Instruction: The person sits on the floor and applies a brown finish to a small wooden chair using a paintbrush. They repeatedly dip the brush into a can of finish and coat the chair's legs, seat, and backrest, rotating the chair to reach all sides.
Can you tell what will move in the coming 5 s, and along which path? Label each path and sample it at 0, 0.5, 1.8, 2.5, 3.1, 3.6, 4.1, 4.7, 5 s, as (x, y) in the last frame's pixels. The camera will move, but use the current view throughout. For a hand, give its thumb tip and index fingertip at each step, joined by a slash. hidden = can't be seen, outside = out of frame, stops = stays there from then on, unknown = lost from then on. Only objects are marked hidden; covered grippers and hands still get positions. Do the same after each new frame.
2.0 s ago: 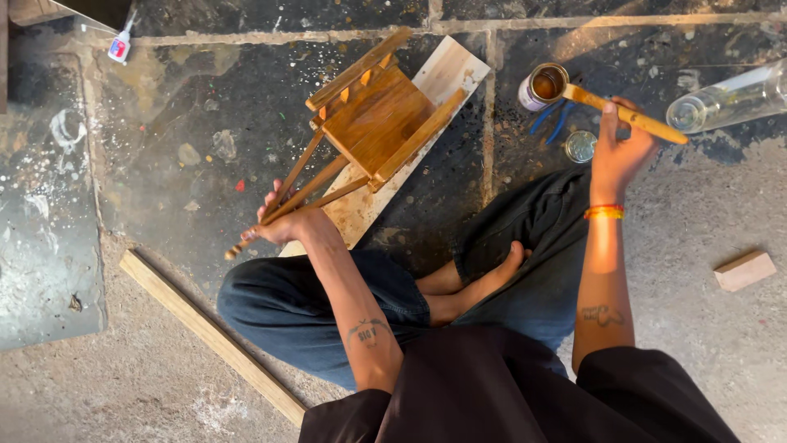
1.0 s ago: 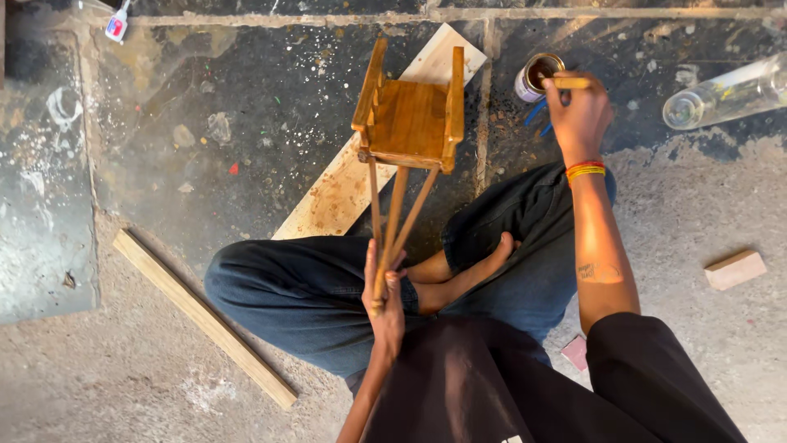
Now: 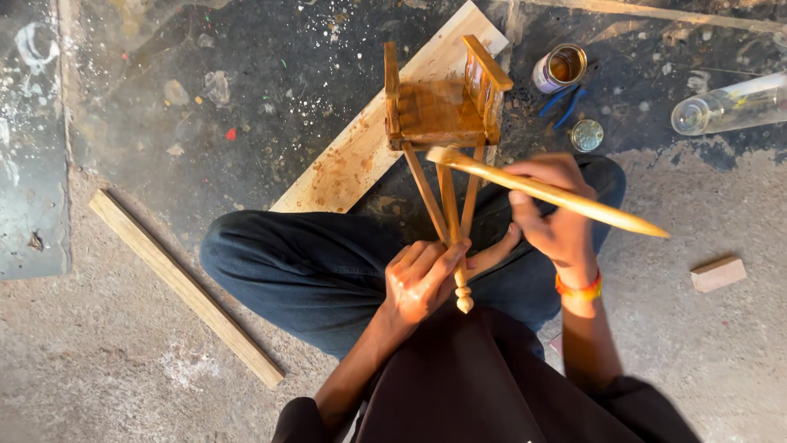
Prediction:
small wooden chair: (445, 133) (443, 129) (445, 126) (441, 128) (428, 129) (418, 128) (421, 124) (451, 95) (453, 78)
wooden-handled paintbrush: (546, 193) (506, 169) (497, 173) (497, 120) (456, 100) (432, 106) (472, 91) (524, 214) (513, 182)
left hand: (473, 260)/(465, 239) (477, 258)/(470, 237) (478, 251)/(470, 232) (478, 238)/(471, 224) (492, 233)/(476, 222) (500, 230)/(479, 219) (503, 231)/(480, 217) (452, 164)/(467, 135) (444, 132)/(462, 89)
right hand: (516, 192)/(521, 171) (490, 172)/(480, 154) (481, 171)/(475, 162) (487, 122)/(491, 113) (463, 117)/(472, 105) (449, 123)/(456, 111) (452, 118)/(460, 107) (508, 194)/(514, 182) (498, 159)/(508, 144)

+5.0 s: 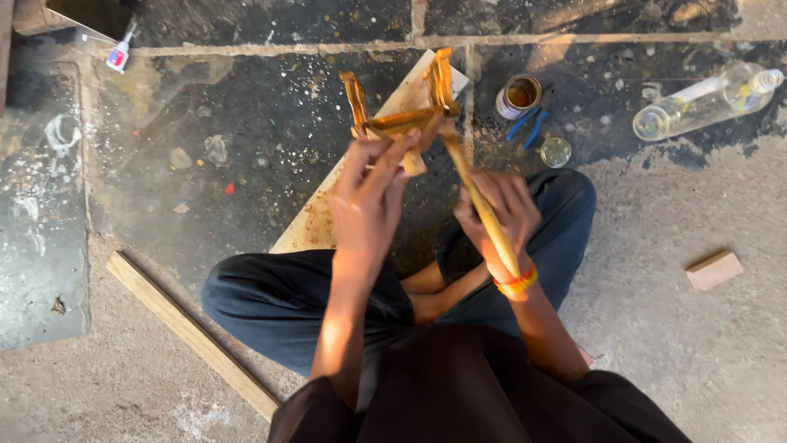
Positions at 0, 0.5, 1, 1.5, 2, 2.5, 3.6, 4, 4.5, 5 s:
small wooden chair: (403, 121) (414, 108) (421, 107) (411, 102) (417, 104) (414, 104) (415, 99) (413, 99) (412, 101) (415, 95)
wooden-handled paintbrush: (480, 203) (497, 195) (408, 207) (385, 206) (392, 200) (388, 212) (382, 205) (394, 180) (475, 144) (478, 167)
left hand: (406, 166)/(410, 128) (404, 144)/(400, 116) (404, 128)/(403, 108) (403, 95)/(390, 77) (410, 80)/(397, 57) (410, 77)/(396, 59) (407, 77)/(400, 57) (409, 80)/(401, 60) (401, 75)/(399, 57) (398, 80)/(398, 61)
right hand: (464, 184)/(468, 170) (460, 182)/(470, 168) (391, 184)/(387, 166) (373, 185)/(372, 165) (383, 187)/(383, 167) (376, 197)/(381, 179) (373, 190)/(377, 172) (386, 176)/(390, 160) (467, 140)/(470, 123) (465, 152)/(470, 135)

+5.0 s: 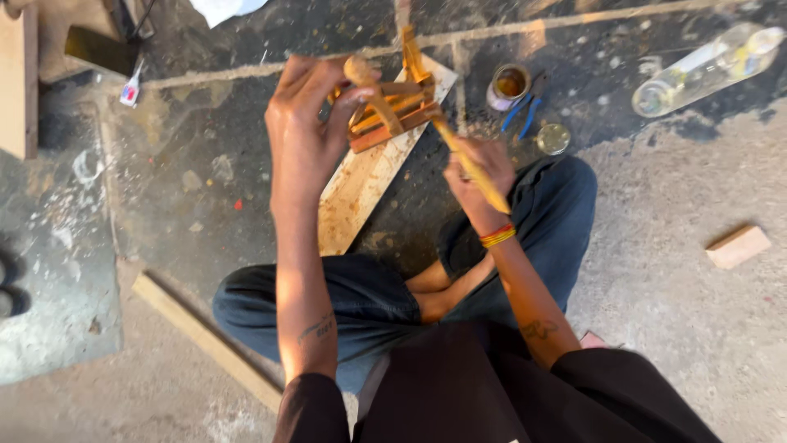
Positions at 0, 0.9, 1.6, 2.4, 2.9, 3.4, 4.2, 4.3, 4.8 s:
wooden-handled paintbrush: (470, 164) (472, 173) (516, 149) (559, 66) (601, 67) (478, 165) (469, 169) (469, 177) (408, 208)
right hand: (456, 150)/(457, 133) (457, 160)/(461, 146) (505, 140)/(508, 127) (551, 71)/(546, 58) (577, 64)/(577, 64) (462, 162)/(460, 148) (448, 163)/(448, 153) (450, 163)/(449, 153) (395, 201)/(396, 191)

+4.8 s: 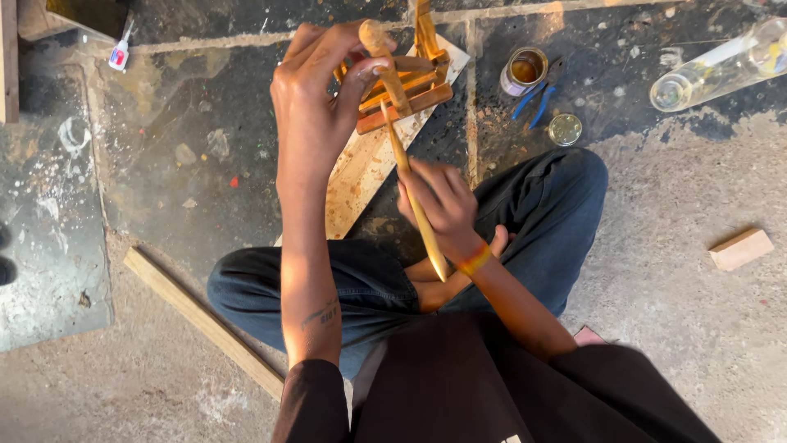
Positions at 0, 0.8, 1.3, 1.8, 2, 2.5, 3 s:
wooden-handled paintbrush: (413, 192) (406, 182) (403, 203) (499, 162) (578, 91) (598, 71) (556, 117)
left hand: (384, 62)/(382, 42) (391, 65)/(383, 43) (387, 63)/(381, 45) (378, 45)/(368, 25) (366, 36)/(354, 12) (372, 31)/(352, 16) (362, 37)/outside
right hand: (400, 184)/(401, 174) (397, 160)/(402, 158) (388, 173)/(393, 172) (482, 142)/(488, 149) (558, 79)/(567, 75) (572, 71)/(579, 61) (564, 118)/(553, 115)

